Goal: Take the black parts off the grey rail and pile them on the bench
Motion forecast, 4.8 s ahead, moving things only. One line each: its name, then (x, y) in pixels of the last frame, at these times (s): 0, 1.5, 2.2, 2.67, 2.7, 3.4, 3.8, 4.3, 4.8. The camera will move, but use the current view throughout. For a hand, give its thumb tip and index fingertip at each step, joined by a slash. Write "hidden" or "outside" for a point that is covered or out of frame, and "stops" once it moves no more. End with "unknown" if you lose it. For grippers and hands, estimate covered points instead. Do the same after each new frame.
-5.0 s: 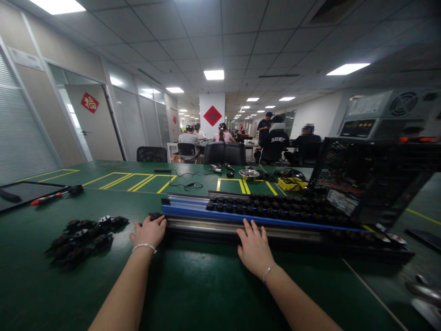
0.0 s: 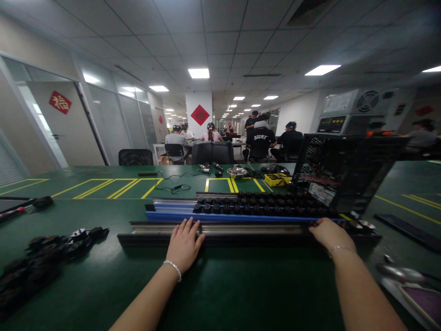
black plastic part: (312, 225) (291, 226) (286, 226) (280, 226) (279, 226) (272, 225) (268, 226) (260, 226) (256, 226)
right hand: (311, 227)/(313, 229) (295, 228)/(300, 229) (289, 228)/(295, 229) (282, 228)/(289, 230) (282, 228)/(289, 230) (273, 227)/(281, 230) (269, 227)/(278, 231) (262, 228)/(270, 232) (257, 228)/(264, 231)

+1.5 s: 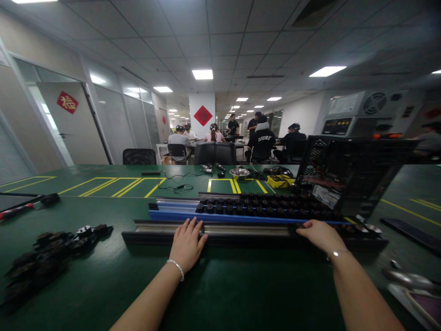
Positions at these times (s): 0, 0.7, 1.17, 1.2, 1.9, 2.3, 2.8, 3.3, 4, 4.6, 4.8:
black plastic part: (295, 228) (289, 228) (283, 228) (283, 228) (275, 227) (271, 227) (264, 227) (260, 227) (253, 227) (249, 227) (248, 227)
right hand: (298, 230)/(303, 232) (292, 230)/(298, 232) (285, 230)/(293, 232) (285, 229)/(292, 232) (276, 229)/(284, 232) (272, 229)/(281, 233) (264, 229)/(273, 233) (259, 230)/(267, 233) (252, 230)/(260, 234) (249, 231)/(257, 234) (249, 231)/(256, 235)

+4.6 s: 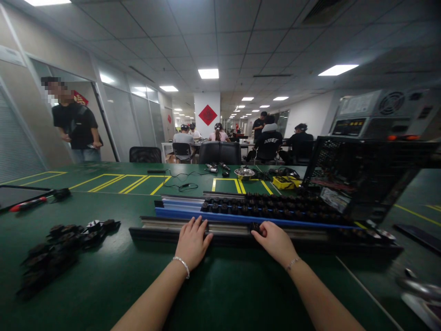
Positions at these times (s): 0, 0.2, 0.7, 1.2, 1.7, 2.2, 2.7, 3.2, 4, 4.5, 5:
black plastic part: (254, 228) (253, 227) (250, 228) (247, 228) (244, 228) (236, 228) (234, 228) (230, 227) (221, 227) stops
right hand: (255, 232)/(263, 236) (254, 232)/(262, 236) (256, 233)/(257, 236) (257, 232)/(252, 234) (253, 235)/(247, 233) (248, 240)/(241, 232) (245, 244)/(238, 232) (242, 249)/(234, 233) (235, 251)/(225, 231) (238, 249)/(226, 230) (237, 245)/(236, 224)

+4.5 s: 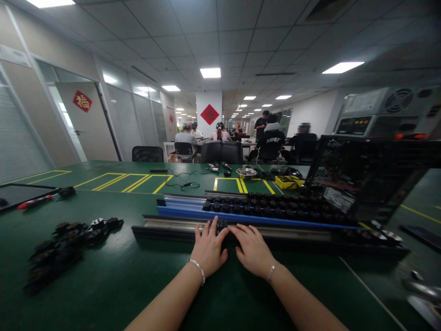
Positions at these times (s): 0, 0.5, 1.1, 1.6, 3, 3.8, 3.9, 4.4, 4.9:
black plastic part: (222, 225) (222, 225) (218, 225) (208, 224) (189, 223) (180, 223) (180, 223) (175, 222) (167, 221)
left hand: (226, 251)/(228, 230) (229, 250)/(232, 225) (223, 245)/(226, 225) (215, 243)/(217, 224) (200, 237)/(198, 223) (189, 234)/(187, 222) (189, 234)/(186, 222) (183, 230)/(184, 222) (176, 228)/(177, 221)
right hand: (240, 249)/(228, 229) (239, 244)/(238, 223) stops

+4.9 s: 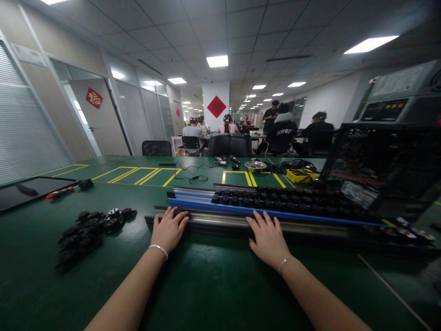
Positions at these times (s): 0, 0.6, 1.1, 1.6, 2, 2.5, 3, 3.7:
black plastic part: (178, 212) (172, 212) (169, 212) (166, 211) (163, 211) (158, 211) (156, 211) (153, 211)
left hand: (187, 219)/(187, 213) (180, 217)/(182, 212) (177, 215)/(178, 211) (173, 215)/(173, 210) (170, 214)/(169, 209) (166, 214)/(165, 208) (162, 213)/(163, 208) (159, 211)/(161, 208)

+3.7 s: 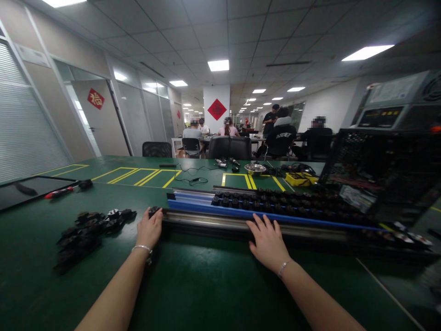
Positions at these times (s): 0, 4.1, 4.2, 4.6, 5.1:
right hand: (252, 241)/(247, 223) (254, 242)/(249, 226) (252, 241)/(249, 226) (289, 218)/(291, 207) (345, 229)/(367, 226)

